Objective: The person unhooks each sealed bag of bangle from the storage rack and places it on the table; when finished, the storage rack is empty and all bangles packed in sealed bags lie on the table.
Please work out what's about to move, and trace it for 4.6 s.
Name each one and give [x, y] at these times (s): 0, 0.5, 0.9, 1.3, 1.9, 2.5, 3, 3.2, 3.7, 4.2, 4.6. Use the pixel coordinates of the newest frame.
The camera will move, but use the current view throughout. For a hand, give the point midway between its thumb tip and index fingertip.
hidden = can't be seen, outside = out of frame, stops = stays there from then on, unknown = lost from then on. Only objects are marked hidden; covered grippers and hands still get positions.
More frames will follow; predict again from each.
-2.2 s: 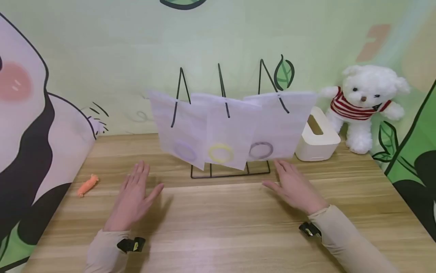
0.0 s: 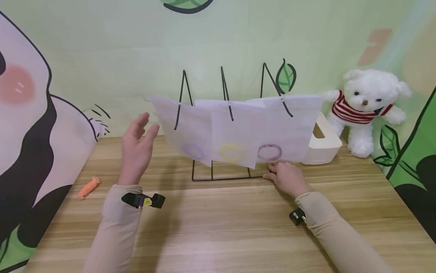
sealed bag with purple bangle: [184, 131] [184, 131] [184, 131] [184, 135] [180, 136] [178, 140] [175, 146] [173, 149] [165, 159] [149, 170] [134, 183]
left hand: [156, 120] [157, 115] [158, 114] [159, 115] [159, 117] [158, 119] [156, 124] [155, 126] [146, 137] [126, 148] [106, 159]

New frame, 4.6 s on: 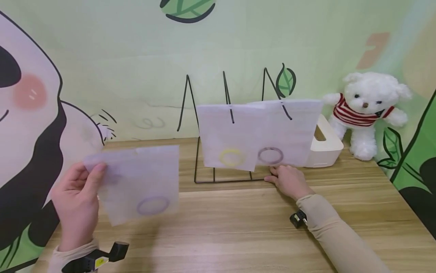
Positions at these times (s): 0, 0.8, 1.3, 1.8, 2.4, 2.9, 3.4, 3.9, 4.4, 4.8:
sealed bag with purple bangle: [136, 184] [114, 201] [112, 203] [111, 203] [115, 206] [121, 218] [126, 226] [127, 230] stops
left hand: [111, 161] [83, 172] [89, 175] [87, 174] [95, 178] [105, 183] [108, 187] [111, 188] [118, 192] [119, 200]

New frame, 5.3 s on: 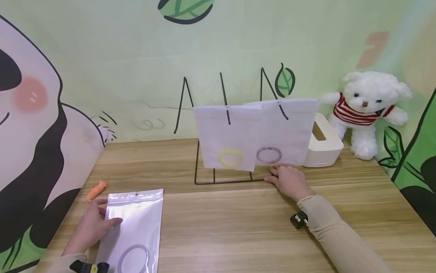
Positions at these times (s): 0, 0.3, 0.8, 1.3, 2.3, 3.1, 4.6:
left hand: [120, 203] [120, 204] [124, 195] [139, 173] [179, 134] [195, 126] [199, 132]

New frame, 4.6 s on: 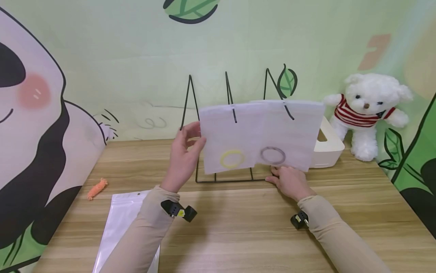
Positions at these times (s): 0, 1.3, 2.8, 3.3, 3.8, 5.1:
sealed bag with yellow bangle: [231, 139] [231, 143] [231, 149] [232, 150] [232, 153] [228, 173]
left hand: [202, 131] [206, 130] [205, 135] [205, 136] [205, 138] [201, 150]

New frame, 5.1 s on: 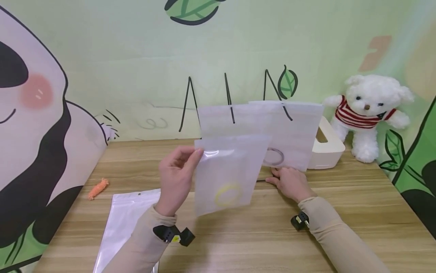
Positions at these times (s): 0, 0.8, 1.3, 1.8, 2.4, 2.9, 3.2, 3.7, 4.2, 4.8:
sealed bag with yellow bangle: [228, 174] [207, 187] [203, 185] [200, 196] [194, 213] [193, 223] [193, 226] stops
left hand: [201, 150] [178, 161] [172, 162] [171, 165] [172, 175] [173, 183] [174, 186] [172, 187] [171, 189] [169, 177]

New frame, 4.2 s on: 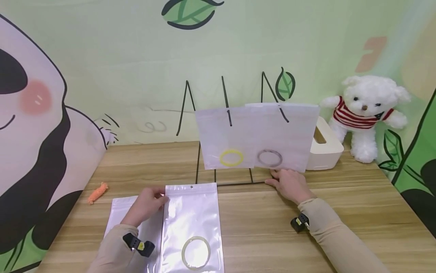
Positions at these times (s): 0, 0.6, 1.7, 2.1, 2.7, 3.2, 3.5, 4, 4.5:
left hand: [170, 192] [168, 180] [187, 141] [190, 134] [197, 132] [201, 133] [202, 133] stops

